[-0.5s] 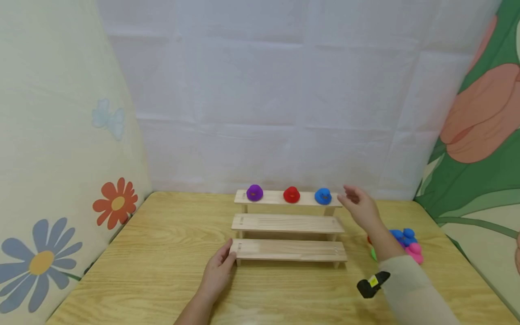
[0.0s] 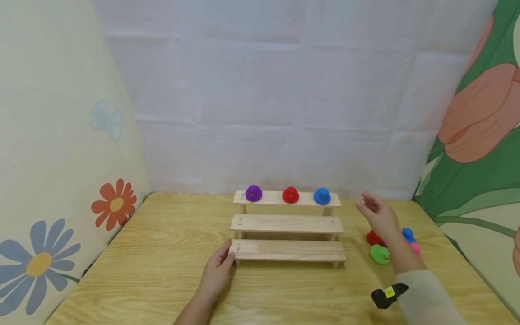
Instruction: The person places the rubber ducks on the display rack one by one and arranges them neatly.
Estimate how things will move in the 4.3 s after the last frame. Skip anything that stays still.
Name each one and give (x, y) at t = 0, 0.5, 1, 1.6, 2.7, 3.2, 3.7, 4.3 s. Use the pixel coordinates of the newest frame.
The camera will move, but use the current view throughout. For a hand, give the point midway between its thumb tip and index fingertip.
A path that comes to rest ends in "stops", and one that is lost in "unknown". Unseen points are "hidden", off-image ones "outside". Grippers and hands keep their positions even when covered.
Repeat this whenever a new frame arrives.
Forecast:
purple rubber duck: (394, 245) (394, 245) (394, 245) (394, 245) hidden hidden (397, 240) (386, 228)
right hand: (341, 196) (359, 206) (374, 221) (377, 232) unknown

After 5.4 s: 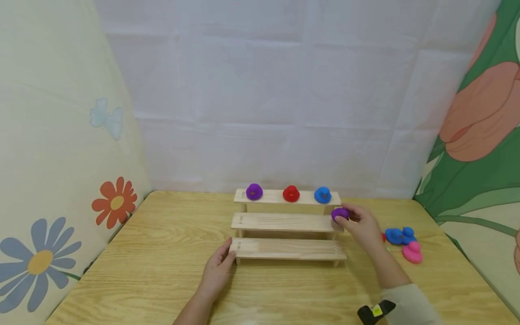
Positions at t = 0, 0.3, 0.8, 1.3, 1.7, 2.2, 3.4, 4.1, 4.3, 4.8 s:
purple rubber duck: (340, 215) (330, 215) (311, 212) (292, 214) (278, 215) (261, 216) (252, 218) stops
right hand: (322, 210) (311, 209) (292, 207) (272, 209) (257, 211) (240, 212) (231, 214) (234, 210) (239, 209) (254, 210)

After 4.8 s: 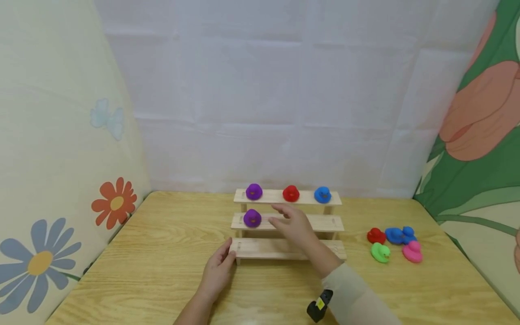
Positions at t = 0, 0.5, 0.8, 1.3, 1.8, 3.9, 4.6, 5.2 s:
right hand: (254, 210) (274, 211) (283, 212) (303, 212) (329, 213) unknown

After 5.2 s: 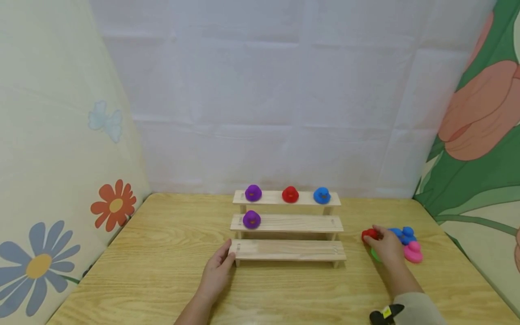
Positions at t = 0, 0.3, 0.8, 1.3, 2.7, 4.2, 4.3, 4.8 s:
red rubber duck: (370, 237) (370, 235) (367, 226) (358, 222) (317, 218) (291, 220) stops
right hand: (351, 229) (352, 228) (348, 221) (340, 216) (298, 213) (272, 215) stops

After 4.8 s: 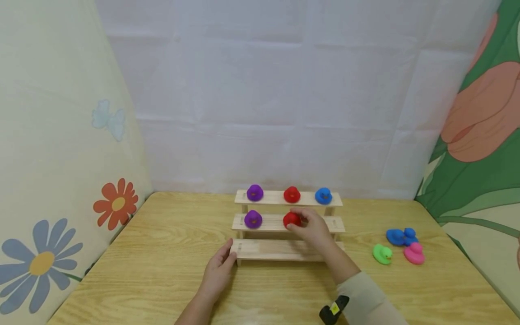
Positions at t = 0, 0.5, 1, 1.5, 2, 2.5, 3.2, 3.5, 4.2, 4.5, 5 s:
blue rubber duck: (395, 237) (395, 237) (395, 237) (395, 237) (395, 237) (395, 237) (398, 235) (398, 236) (385, 238) stops
right hand: (272, 216) (281, 214) (297, 215) (317, 215) (341, 216) (362, 220) (373, 224) (374, 226) (367, 231) stops

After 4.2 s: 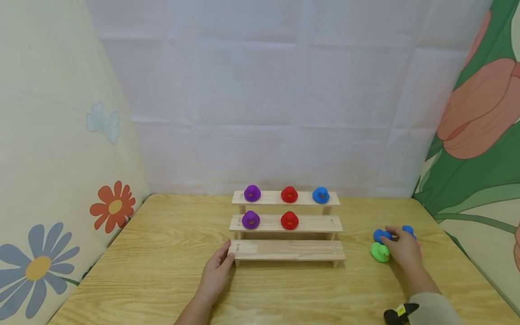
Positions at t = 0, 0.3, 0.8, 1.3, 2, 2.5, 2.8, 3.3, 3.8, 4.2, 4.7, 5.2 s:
blue rubber duck: (383, 237) (381, 236) (382, 233) (372, 225) (350, 223) (335, 222) (329, 221) (324, 220) stops
right hand: (365, 230) (364, 230) (365, 226) (352, 218) (330, 217) (316, 216) (310, 216) (305, 214) (304, 213) (304, 214) (310, 213) (327, 218)

